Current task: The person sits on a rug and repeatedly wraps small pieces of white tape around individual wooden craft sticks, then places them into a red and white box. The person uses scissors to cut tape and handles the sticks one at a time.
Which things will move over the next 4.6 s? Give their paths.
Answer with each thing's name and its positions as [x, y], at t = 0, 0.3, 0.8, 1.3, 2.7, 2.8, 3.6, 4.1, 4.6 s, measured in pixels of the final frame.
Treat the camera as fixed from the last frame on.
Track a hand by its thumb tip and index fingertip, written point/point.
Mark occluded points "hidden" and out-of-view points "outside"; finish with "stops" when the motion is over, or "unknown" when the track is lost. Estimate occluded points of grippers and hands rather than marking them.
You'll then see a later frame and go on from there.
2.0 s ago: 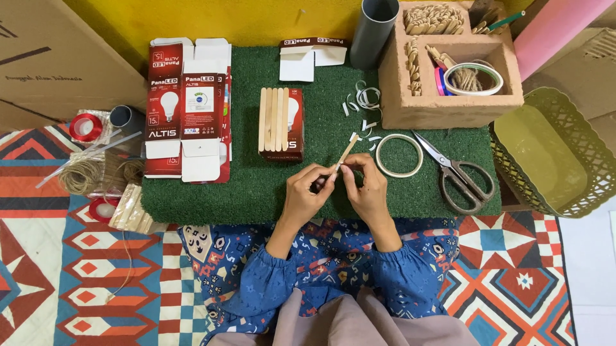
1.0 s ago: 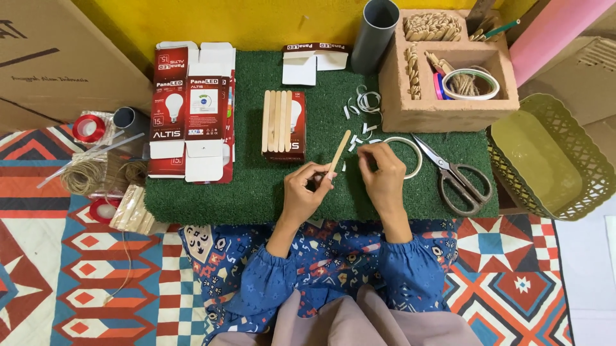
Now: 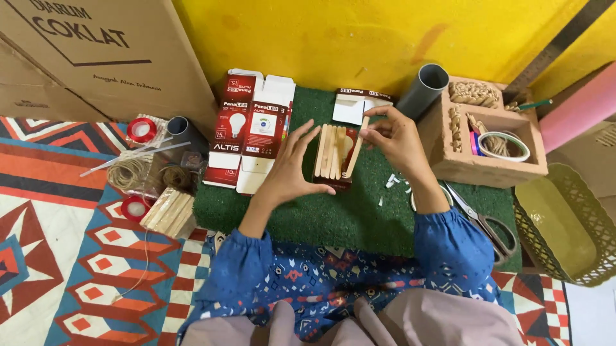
wooden craft stick: [357, 147] [350, 149] [345, 154] [345, 155] [345, 154] [344, 154] stops
left hand: [334, 193]/[319, 129] [337, 188]/[340, 120] [341, 184]/[342, 126] [342, 185]/[346, 136] [342, 133]/[335, 125] [345, 136]/[339, 129] [306, 135]/[319, 109] [335, 193]/[315, 129] [337, 191]/[313, 124]
right hand: [363, 133]/[366, 114] [356, 137]/[355, 121] [346, 142]/[348, 127] [350, 144]/[348, 129] [345, 147]/[342, 122] [345, 148]/[341, 123] [350, 180]/[362, 110] [332, 191]/[353, 123] [336, 193]/[358, 124]

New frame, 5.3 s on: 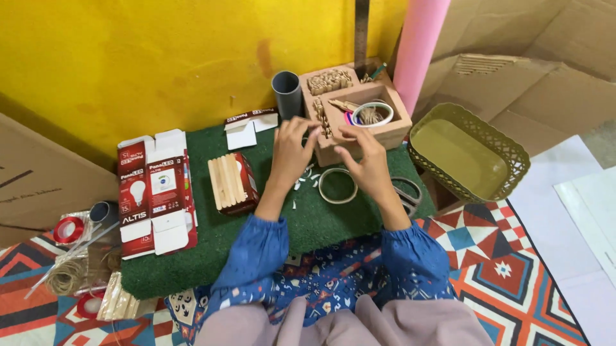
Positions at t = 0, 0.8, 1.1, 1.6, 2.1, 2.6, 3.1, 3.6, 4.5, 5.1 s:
wooden craft stick: hidden hidden hidden [257, 216] [254, 210] [251, 212] [235, 218] stops
thin roll of white tape: [338, 185] [338, 185] [338, 185] [338, 185] [338, 185] [340, 188] [316, 203] [306, 229] [307, 231] [318, 233]
left hand: [320, 132]/[319, 128] [326, 96]/[318, 93] [306, 113]/[296, 118] [260, 211]/[260, 210] [283, 225]/[281, 212] [285, 224]/[281, 215] [296, 223]/[290, 198] [280, 224]/[288, 231] [305, 243]/[302, 229] [307, 242]/[308, 243]
right hand: [335, 147]/[338, 129] [335, 119]/[335, 99] [313, 127]/[311, 114] [278, 202]/[274, 201] [280, 200]/[284, 196] [315, 196]/[312, 193] [325, 215]/[323, 212] [320, 237]/[314, 233] [315, 237]/[313, 234] [320, 245]/[316, 241]

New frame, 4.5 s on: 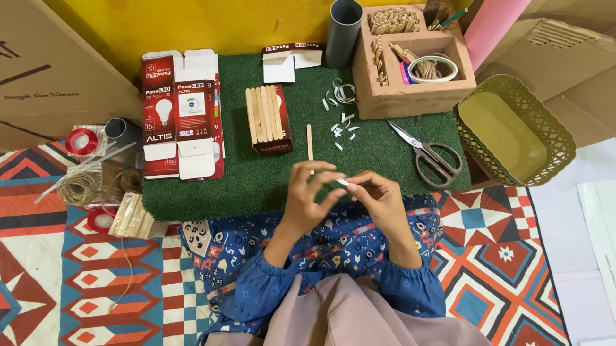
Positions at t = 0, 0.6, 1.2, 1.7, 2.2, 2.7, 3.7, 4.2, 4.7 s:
thin roll of white tape: [339, 181] [351, 184] [349, 182] [348, 184] [350, 175] [345, 170] [340, 162] [339, 172] [339, 174]
left hand: [344, 191]/[342, 176] [343, 190]/[345, 192] [343, 192]/[345, 189] [341, 191]/[343, 193] [340, 175]/[340, 171] [333, 157]/[335, 151] [339, 156]/[341, 156] [339, 164]/[339, 160] [337, 158]/[339, 158]
right hand: [349, 188]/[348, 184] [357, 195]/[354, 191] [357, 192]/[356, 189] [357, 192]/[357, 188] [361, 183]/[363, 182] [356, 177]/[359, 172] [342, 161]/[343, 157] [341, 166]/[342, 159] [358, 169]/[357, 156]

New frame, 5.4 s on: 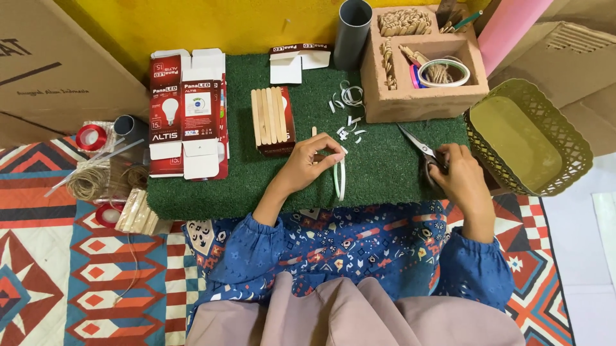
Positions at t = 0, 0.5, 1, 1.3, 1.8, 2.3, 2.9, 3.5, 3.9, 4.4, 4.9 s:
wooden craft stick: [314, 133] [314, 133] [314, 133] [314, 133] [314, 133] [314, 133] [314, 133] [314, 133] [314, 133] [299, 151] [243, 140]
thin roll of white tape: [340, 178] [340, 180] [341, 181] [341, 183] [344, 181] [364, 159] [369, 160] stops
gray-handled scissors: [432, 157] [407, 184] [393, 180] [394, 180] [397, 179] [421, 156] stops
left hand: [341, 154]/[341, 155] [342, 155]/[344, 155] [346, 156]/[347, 155] [346, 159]/[349, 157] [350, 156]/[351, 155] [367, 133]/[366, 132] [369, 136]/[372, 134] [328, 158]/[329, 157] [323, 174]/[331, 175] [313, 164]/[303, 155] [272, 153]/[278, 154]
right hand: [432, 170]/[442, 153] [408, 207]/[407, 173] [394, 198]/[389, 168] [396, 197]/[390, 169] [400, 196]/[394, 168] [419, 171]/[424, 147] [380, 150]/[379, 143] [371, 146]/[371, 147] [334, 168]/[329, 167] [331, 149]/[334, 134] [335, 131]/[338, 118]

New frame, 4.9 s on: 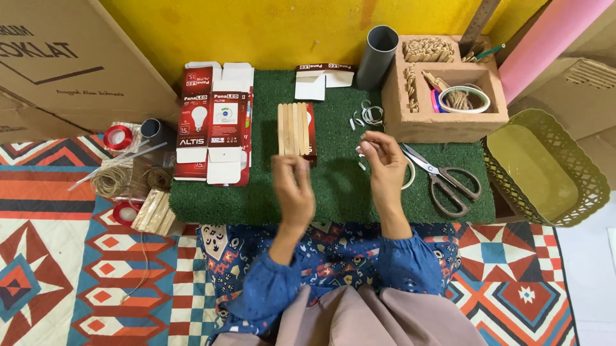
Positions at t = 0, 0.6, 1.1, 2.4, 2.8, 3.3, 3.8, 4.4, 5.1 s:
wooden craft stick: [305, 128] [324, 141] [333, 131] stops
wooden craft stick: [295, 146] [284, 126] [299, 123] [350, 118] [346, 116] [350, 124] [362, 128] [370, 127] [376, 129]
red and white box covered with craft sticks: [296, 133] [314, 143] [322, 136] stops
left hand: [302, 160]/[306, 161] [292, 144]/[300, 150] [306, 147]/[311, 153] [340, 146]/[344, 148] [337, 146]/[341, 146] [337, 151]/[341, 153] [336, 151]/[344, 149] [337, 154]/[341, 139] [340, 159]/[347, 146]
right hand: [364, 143]/[367, 132] [329, 144]/[355, 117] [357, 141]/[358, 135] [348, 140]/[342, 139] [344, 139]/[340, 132] [343, 137]/[349, 134] [349, 131]/[370, 118] [350, 143]/[347, 143] [360, 143]/[352, 147]

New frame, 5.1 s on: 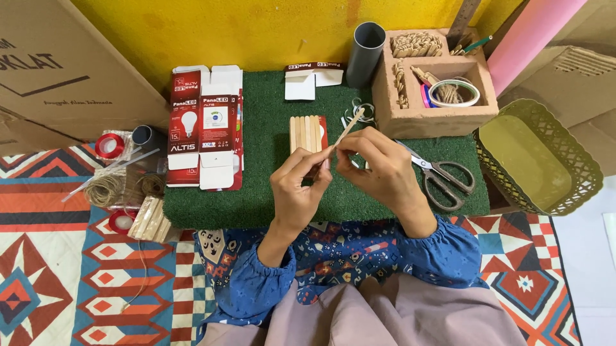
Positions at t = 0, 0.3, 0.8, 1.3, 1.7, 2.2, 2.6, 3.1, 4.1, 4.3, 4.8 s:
wooden craft stick: [346, 129] [347, 130] [343, 129] [342, 129] [342, 130] [343, 132] [342, 131] [341, 132] [343, 138] [333, 140] [310, 129]
left hand: [327, 160]/[334, 147] [328, 161]/[334, 147] [327, 160]/[332, 147] [327, 160]/[331, 144] [327, 161]/[332, 146] [327, 163]/[332, 148] [327, 161]/[330, 145] [327, 163]/[331, 149] [327, 165]/[330, 152] [322, 166]/[325, 153] [302, 157]/[302, 143]
right hand: [346, 143]/[337, 147] [342, 147]/[337, 148] [339, 147]/[335, 149] [338, 146]/[334, 149] [338, 147]/[335, 151] [337, 147]/[336, 154] [343, 144]/[343, 151] [336, 148]/[334, 151] [350, 144]/[348, 143] [371, 132]/[371, 133] [365, 146]/[360, 142]

